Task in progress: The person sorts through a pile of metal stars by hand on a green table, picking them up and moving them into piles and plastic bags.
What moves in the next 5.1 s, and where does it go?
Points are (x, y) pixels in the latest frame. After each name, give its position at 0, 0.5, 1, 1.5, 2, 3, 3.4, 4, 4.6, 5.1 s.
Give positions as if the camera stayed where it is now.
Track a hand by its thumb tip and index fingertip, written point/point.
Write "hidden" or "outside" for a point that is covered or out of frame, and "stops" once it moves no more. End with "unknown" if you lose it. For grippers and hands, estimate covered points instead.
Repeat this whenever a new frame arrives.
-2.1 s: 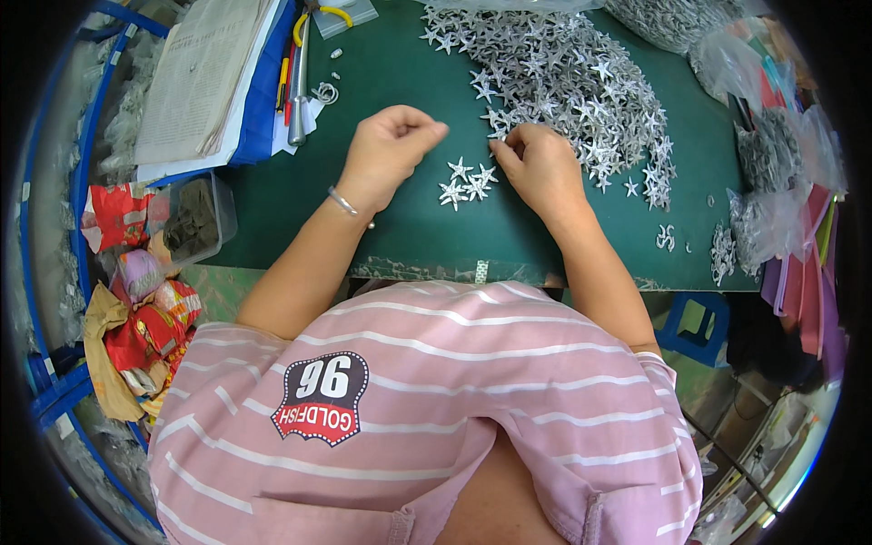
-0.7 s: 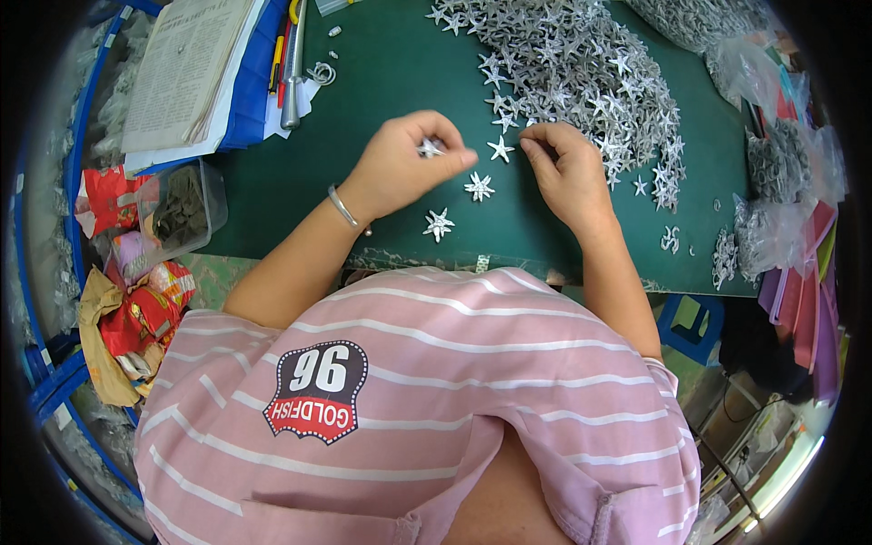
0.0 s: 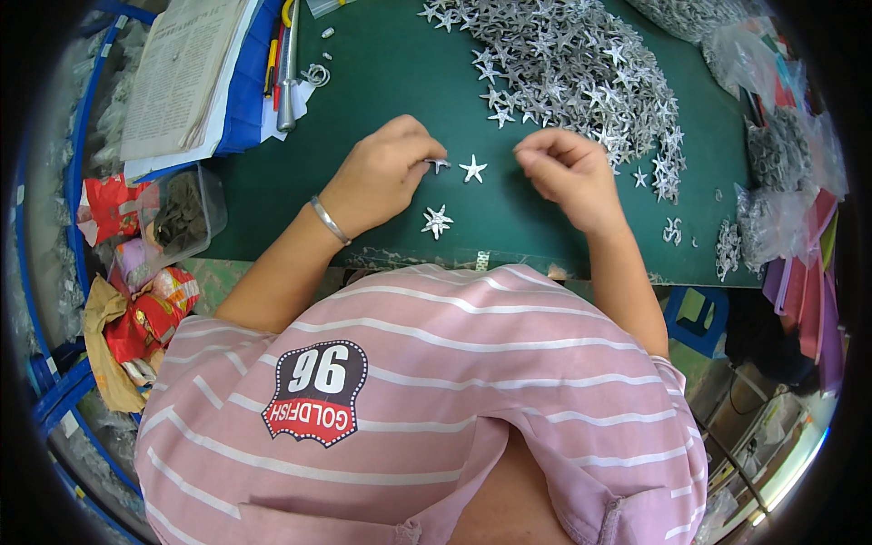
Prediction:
handful of metal stars: (436, 163) (437, 192) (439, 219) (446, 202) (454, 184) (448, 184) (445, 128) (416, 150) (477, 33) hidden
silver metal star: (473, 169) (468, 160) (472, 181) (482, 179) (513, 160) hidden hidden hidden hidden hidden
left hand: (428, 162)/(438, 154) (437, 167)/(440, 156) (440, 216)/(437, 200) (436, 191)/(440, 185) (450, 184)/(455, 172) (445, 184)/(446, 168) (464, 136)/(458, 133) (418, 111)/(429, 127) (470, 2)/(487, 7) outside
right hand: (523, 158)/(521, 150) (475, 177)/(475, 164) (473, 177)/(474, 163) (486, 171)/(489, 162) (518, 157)/(520, 158) (510, 160)/(509, 152) (512, 164)/(512, 158) (485, 203)/(483, 186) (551, 90)/(540, 85) (619, 51)/(637, 36)

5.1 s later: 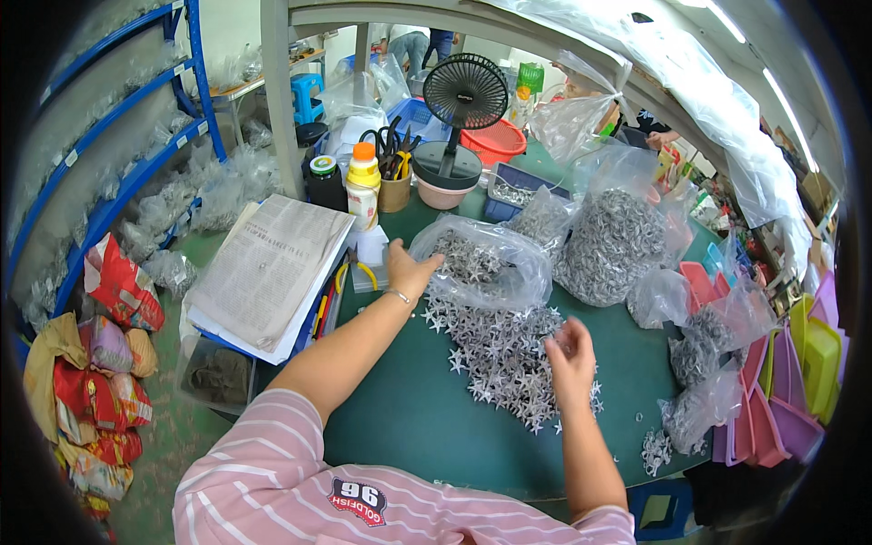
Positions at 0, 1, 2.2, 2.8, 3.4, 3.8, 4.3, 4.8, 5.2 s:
open clear plastic bag of stars: (481, 264) (456, 194) (446, 230) stops
large pile of metal stars: (511, 354) (511, 354) (511, 354) (535, 350) (522, 357) (517, 357) (523, 350) stops
left hand: (433, 256)/(400, 240) (403, 178)/(408, 165) (437, 289)/(439, 298) (436, 293)/(444, 301) (442, 298)/(448, 302) (457, 335)/(464, 330) (482, 400)/(491, 379) (474, 405)/(484, 365) (482, 401)/(490, 361)
right hand: (547, 342)/(562, 326) (501, 182)/(499, 175) (450, 300)/(457, 297) (449, 374)/(459, 357) (467, 422)/(463, 410) (463, 373)/(483, 343) (471, 407)/(483, 382) (484, 394)/(507, 365) (494, 391)/(512, 366)

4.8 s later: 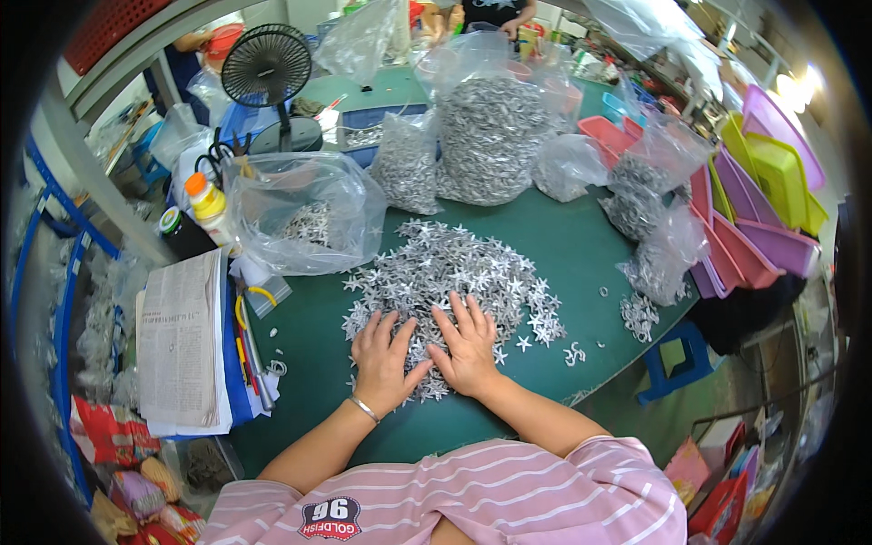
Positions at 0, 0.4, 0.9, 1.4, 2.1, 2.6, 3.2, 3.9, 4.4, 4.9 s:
large pile of metal stars: (447, 289) (449, 290) (449, 285) (452, 292) (443, 303) (435, 306) (441, 303) (439, 317) stops
small bunch of metal stars: hidden hidden hidden hidden hidden hidden hidden (400, 391) (385, 403) hidden
left hand: (427, 364)/(412, 322) (433, 356)/(416, 316) (416, 337)/(408, 306) (412, 336)/(393, 300) (407, 394)/(411, 382) (382, 388)/(367, 371) (373, 373)/(368, 357) (400, 403)/(397, 381) (391, 403)/(389, 396) (408, 418)/(411, 412)
right hand: (430, 349)/(436, 310) (438, 342)/(441, 309) (428, 333)/(432, 300) (420, 290)/(419, 275) (448, 393)/(438, 374) (426, 386)/(411, 380) (390, 371)/(393, 368) (488, 371)/(487, 369) (572, 328)/(571, 321) (469, 392)/(467, 382)

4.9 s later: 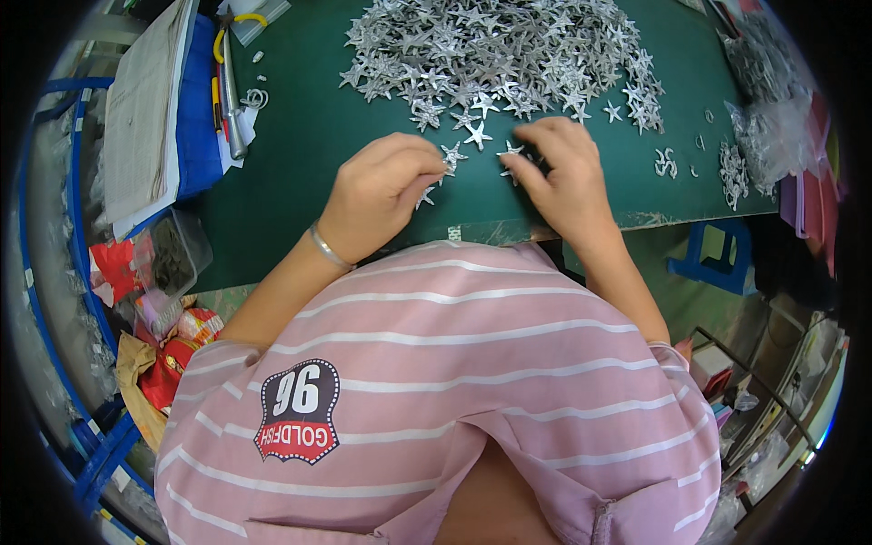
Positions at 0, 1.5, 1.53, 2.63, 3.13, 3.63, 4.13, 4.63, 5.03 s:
small bunch of metal stars: hidden (450, 160) (451, 162) (442, 134) hidden hidden hidden hidden hidden
left hand: (428, 171)/(433, 160) (454, 167)/(449, 149) (453, 168)/(448, 151) (440, 147)/(441, 134) (371, 175)/(386, 175) (588, 544)/(600, 519) (601, 528)/(612, 505) (607, 525)/(617, 499) (597, 538)/(609, 511)
right hand: (524, 153)/(526, 138) (505, 152)/(506, 148) (507, 151)/(507, 148) (488, 179)/(494, 171) (520, 133)/(516, 135) (447, 170)/(449, 161) (448, 167)/(445, 144) (449, 173)/(446, 162) (438, 198)/(433, 182)

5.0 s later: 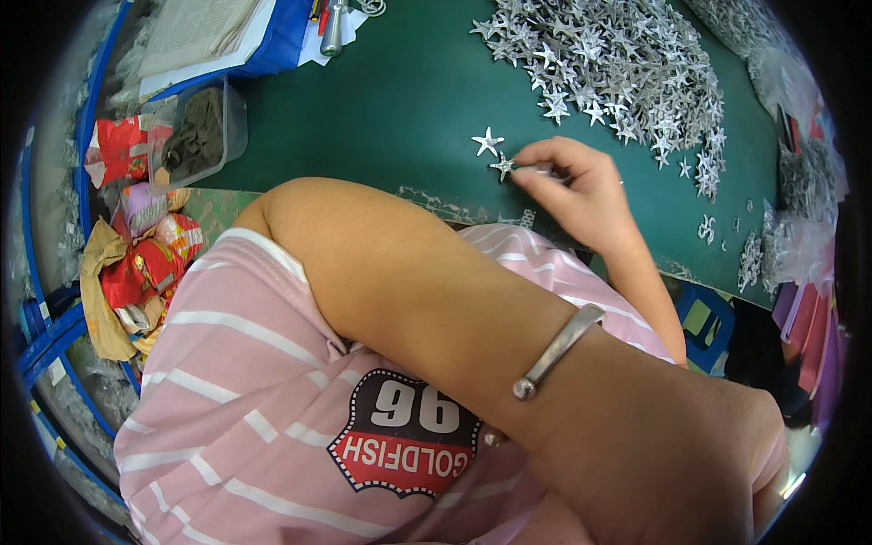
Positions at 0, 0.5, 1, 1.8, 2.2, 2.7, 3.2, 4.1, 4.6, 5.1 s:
small bunch of metal stars: hidden (484, 146) hidden hidden hidden (471, 83) (506, 110) hidden hidden hidden
left hand: (619, 533)/(631, 508) (493, 130)/(489, 117) (495, 127)/(490, 131) (541, 130)/(546, 113) (525, 118)/(520, 114) (504, 90)/(499, 84) (534, 124)/(533, 123) (555, 129)/(558, 124) (586, 97)/(574, 95) (618, 105)/(622, 107)
right hand: (522, 176)/(522, 160) (575, 137)/(571, 134) (523, 148)/(526, 143) (561, 175)/(572, 167) (559, 171)/(569, 160) (629, 156)/(625, 151) (567, 187)/(583, 177) (594, 141)/(599, 132) (599, 146)/(609, 134) (721, 285)/(716, 281)

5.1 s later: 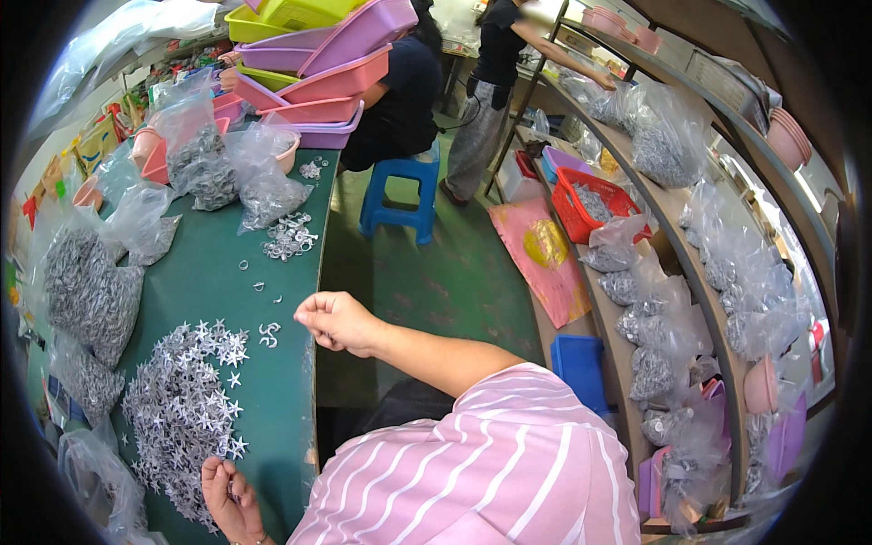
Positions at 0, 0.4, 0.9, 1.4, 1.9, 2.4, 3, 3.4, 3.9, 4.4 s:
clear plastic bag of metal rings: (595, 98) (595, 98) (595, 98) (595, 98) (418, 91) (98, 241) (101, 244) (150, 232) (178, 252) (183, 250)
small bunch of metal stars: hidden hidden hidden hidden hidden (221, 498) (238, 540) (238, 544) (239, 529) (243, 525)
left hand: (217, 463)/(217, 457) (212, 466)/(218, 470) (202, 464)/(216, 479) (188, 450)/(201, 463) (205, 438)/(214, 456) (198, 471)/(211, 484) (207, 519)/(223, 529) (211, 526)/(222, 531) (213, 508)/(223, 513) (221, 505)/(230, 508)
right hand: (300, 311)/(300, 315) (461, 162)/(462, 162) (568, 129)/(584, 144) (526, 73)/(541, 91) (459, 56)/(473, 70) (298, 62)/(284, 78) (147, 126)/(151, 139) (151, 157)/(160, 171) (214, 177)/(227, 188) (193, 222)/(206, 222)

